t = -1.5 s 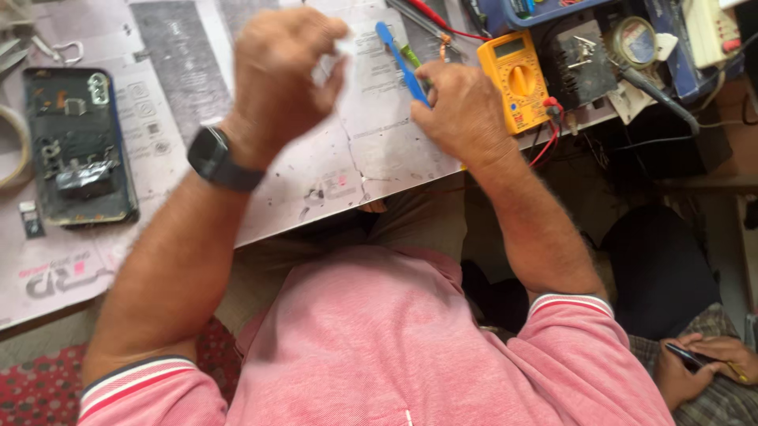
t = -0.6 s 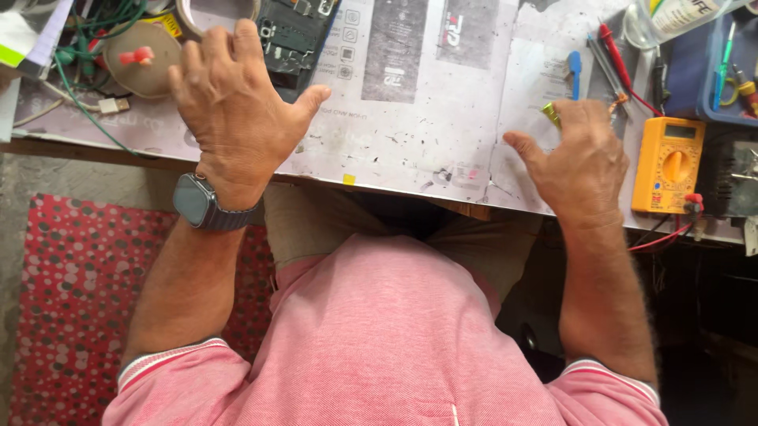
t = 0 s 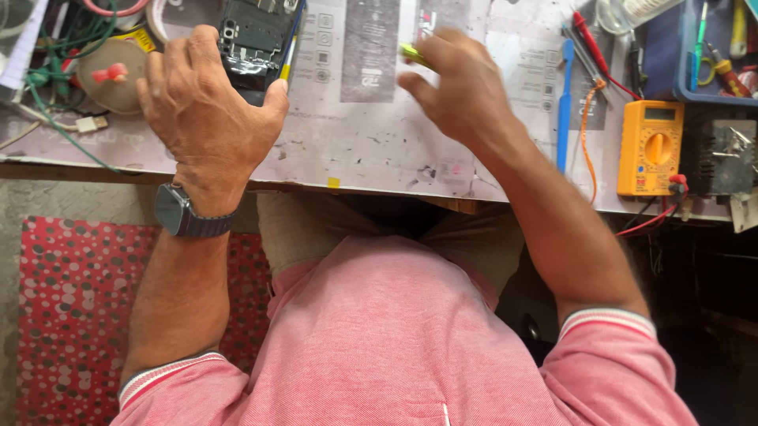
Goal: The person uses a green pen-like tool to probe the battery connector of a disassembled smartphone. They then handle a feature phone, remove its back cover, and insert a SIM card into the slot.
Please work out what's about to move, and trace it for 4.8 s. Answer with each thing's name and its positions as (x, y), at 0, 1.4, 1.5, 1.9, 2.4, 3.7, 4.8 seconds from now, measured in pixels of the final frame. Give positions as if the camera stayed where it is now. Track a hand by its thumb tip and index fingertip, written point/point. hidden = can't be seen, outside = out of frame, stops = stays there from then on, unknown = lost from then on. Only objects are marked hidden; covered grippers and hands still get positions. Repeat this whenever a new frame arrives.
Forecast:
green pen-like screwdriver: (412, 53) (377, 31) (388, 9) (376, 18) (488, 19) (474, 54) hidden
opened smartphone body with yellow battery: (288, 62) (382, 59) (389, 57) (389, 85) (383, 64) (415, 60) (415, 77)
black smartphone back cover: (258, 38) (256, 28) (250, 18) (264, 21) outside stops
left hand: (265, 89)/(212, 43) (268, 91)/(203, 30) (269, 87)/(202, 31) (283, 99)/(211, 62) (357, 137)/(352, 71) (391, 121)/(391, 81) unknown
right hand: (402, 82)/(411, 61) (417, 44)/(370, 28) (421, 41)/(375, 28) (383, 68)/(362, 66) (448, 53)/(454, 44) (458, 72)/(503, 41) unknown

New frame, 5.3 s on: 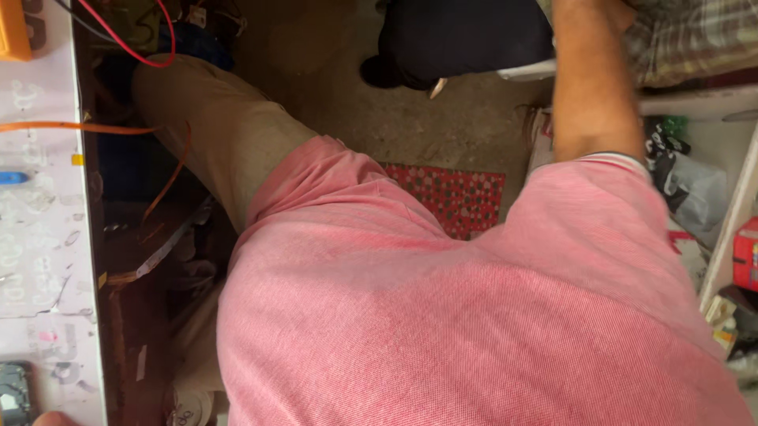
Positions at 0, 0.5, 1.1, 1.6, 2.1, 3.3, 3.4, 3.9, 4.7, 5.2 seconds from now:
opened smartphone body with yellow battery: (13, 396) (13, 396) outside outside outside stops
left hand: (129, 355)/(58, 374) (93, 331)/outside outside outside outside outside outside outside outside outside

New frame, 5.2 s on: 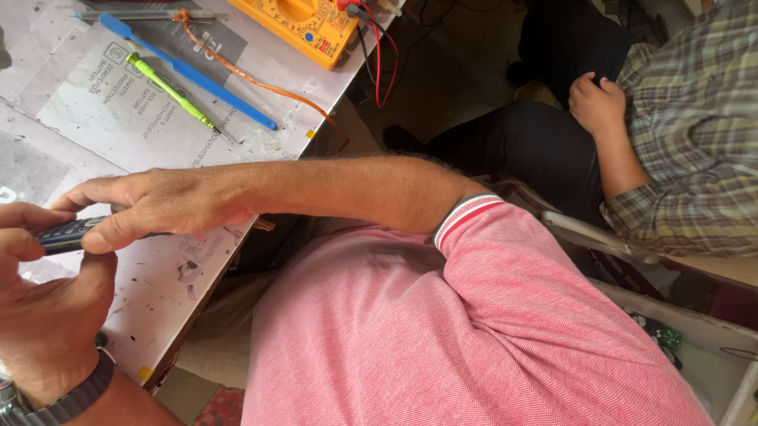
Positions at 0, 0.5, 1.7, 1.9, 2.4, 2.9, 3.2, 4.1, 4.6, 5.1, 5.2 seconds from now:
feature phone: (85, 233) (67, 233) (71, 237) (55, 230) outside outside (12, 238) (42, 249) (47, 242) (10, 241) (10, 242)
dark blue feature phone back cover: hidden hidden hidden hidden hidden outside (12, 241) (42, 253) (46, 244) (9, 246) (8, 246)
small red SIM card: hidden hidden (548, 119) (362, 129) outside outside stops
left hand: (98, 252)/(53, 268) (87, 246)/(55, 257) (81, 256)/(82, 247) (25, 273)/(19, 258) outside outside outside (43, 254)/outside (14, 247)/outside (4, 245)/outside (0, 245)/outside
right hand: (93, 246)/(54, 220) (70, 244)/(37, 217) (528, 100)/(547, 109) (357, 183)/(384, 182) (52, 104)/(52, 98) outside (10, 256)/outside (32, 256)/(0, 229) (37, 228)/outside (24, 242)/outside (29, 253)/outside

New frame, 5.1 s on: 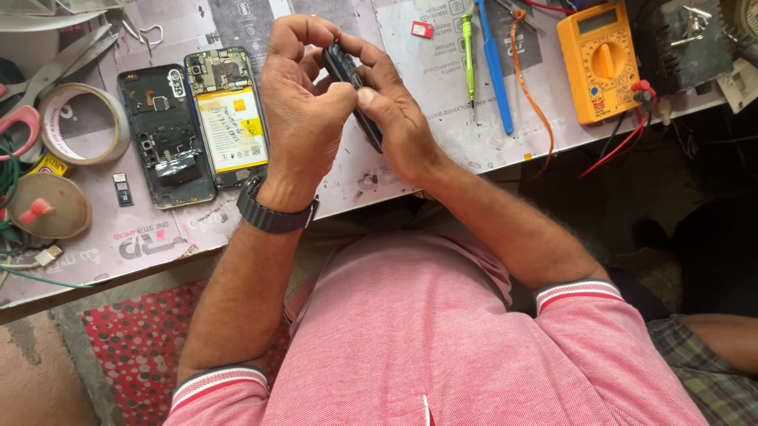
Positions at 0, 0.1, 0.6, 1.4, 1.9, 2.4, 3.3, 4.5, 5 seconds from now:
feature phone: (354, 92) (352, 93) (361, 114) (359, 124) (356, 121) (346, 119) (328, 71) (314, 36) (316, 49)
dark blue feature phone back cover: (351, 95) (349, 94) (359, 116) (355, 126) (353, 123) (345, 123) (333, 89) (340, 117) (340, 117)
left hand: (344, 91)/(326, 46) (343, 89)/(324, 43) (347, 115)/(316, 81) (354, 125)/(316, 106) (338, 122)/(314, 93) (327, 120)/(300, 89) (308, 19)/(294, 19) (278, 19)/(325, 30) (293, 23)/(327, 44)
right hand: (364, 101)/(347, 40) (357, 109)/(344, 37) (376, 120)/(329, 71) (386, 139)/(333, 95) (365, 123)/(323, 87) (352, 106)/(317, 78) (334, 36)/(311, 11) (327, 79)/(333, 13) (324, 73)/(323, 35)

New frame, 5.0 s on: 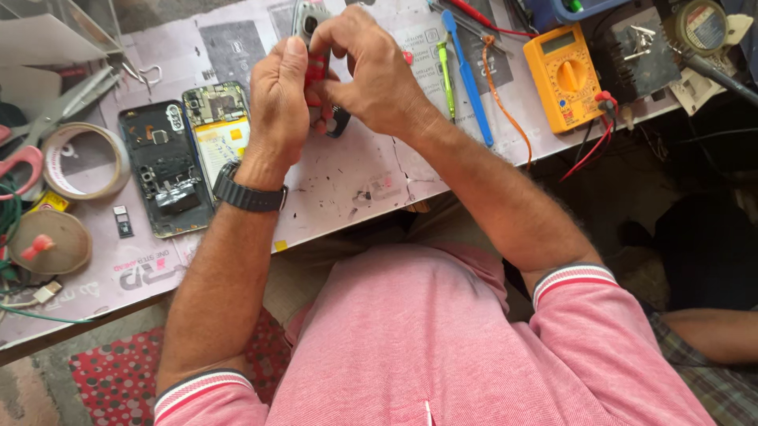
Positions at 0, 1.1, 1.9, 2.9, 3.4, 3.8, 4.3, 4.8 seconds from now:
feature phone: (311, 62) (313, 52) (311, 49) (300, 46) (289, 42) (293, 39) (335, 54) (327, 54)
red phone battery: (314, 78) (317, 71) (400, 158) stops
small red SIM card: (407, 58) (407, 58) (407, 58) (407, 58) (417, 50) (413, 53) (397, 60) (378, 59)
left hand: (292, 38)/(322, 58) (292, 37)/(322, 52) (274, 22)/(322, 28) (280, 31)/(308, 26) (267, 32)/(285, 18) (269, 29)/(297, 18) (370, 83)/(333, 23) (362, 71)/(335, 23)
right hand: (320, 82)/(320, 47) (307, 100)/(318, 48) (415, 106)/(417, 95) (414, 66)/(417, 42) (413, 60)/(412, 46) (409, 61)/(409, 54) (401, 75)/(397, 66) (373, 79)/(377, 70)

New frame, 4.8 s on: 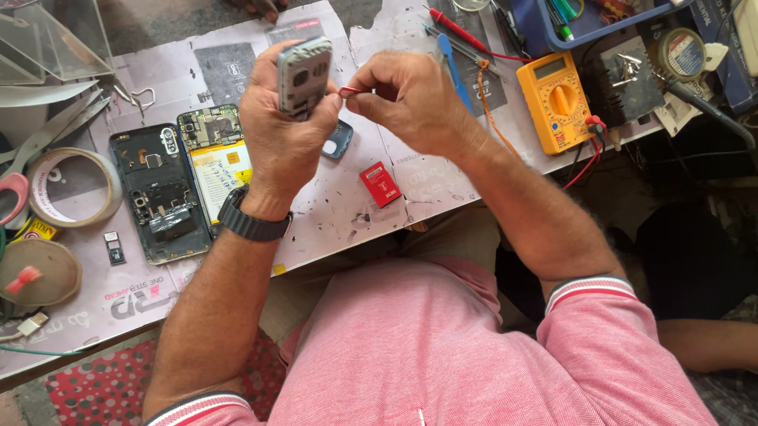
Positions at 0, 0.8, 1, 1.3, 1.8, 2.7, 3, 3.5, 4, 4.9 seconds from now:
green pen-like screwdriver: (440, 127) (440, 127) (440, 127) (440, 127) (440, 127) (440, 127) (449, 93) (464, 89) (393, 98) (441, 74)
feature phone: (303, 80) (304, 80) (304, 82) (300, 81) (295, 70) (274, 69) (294, 71) (308, 79) (317, 84) (316, 84)
small red SIM card: (349, 91) (348, 97) (349, 99) (348, 102) (352, 93) (391, 124) stops
left hand: (339, 96)/(311, 50) (342, 101)/(321, 69) (343, 105)/(326, 72) (339, 105)/(322, 70) (324, 88)/(313, 67) (219, 49)/(289, 34) (240, 46)/(308, 35) (315, 94)/(319, 53) (275, 57)/(331, 52) (275, 55)/(333, 54)
right hand: (351, 103)/(355, 94) (352, 108)/(359, 111) (352, 111)/(360, 113) (353, 113)/(360, 112) (367, 100)/(366, 103) (452, 116)/(465, 83) (448, 112)/(456, 72) (451, 101)/(450, 80) (373, 108)/(384, 87) (424, 91)/(434, 91)

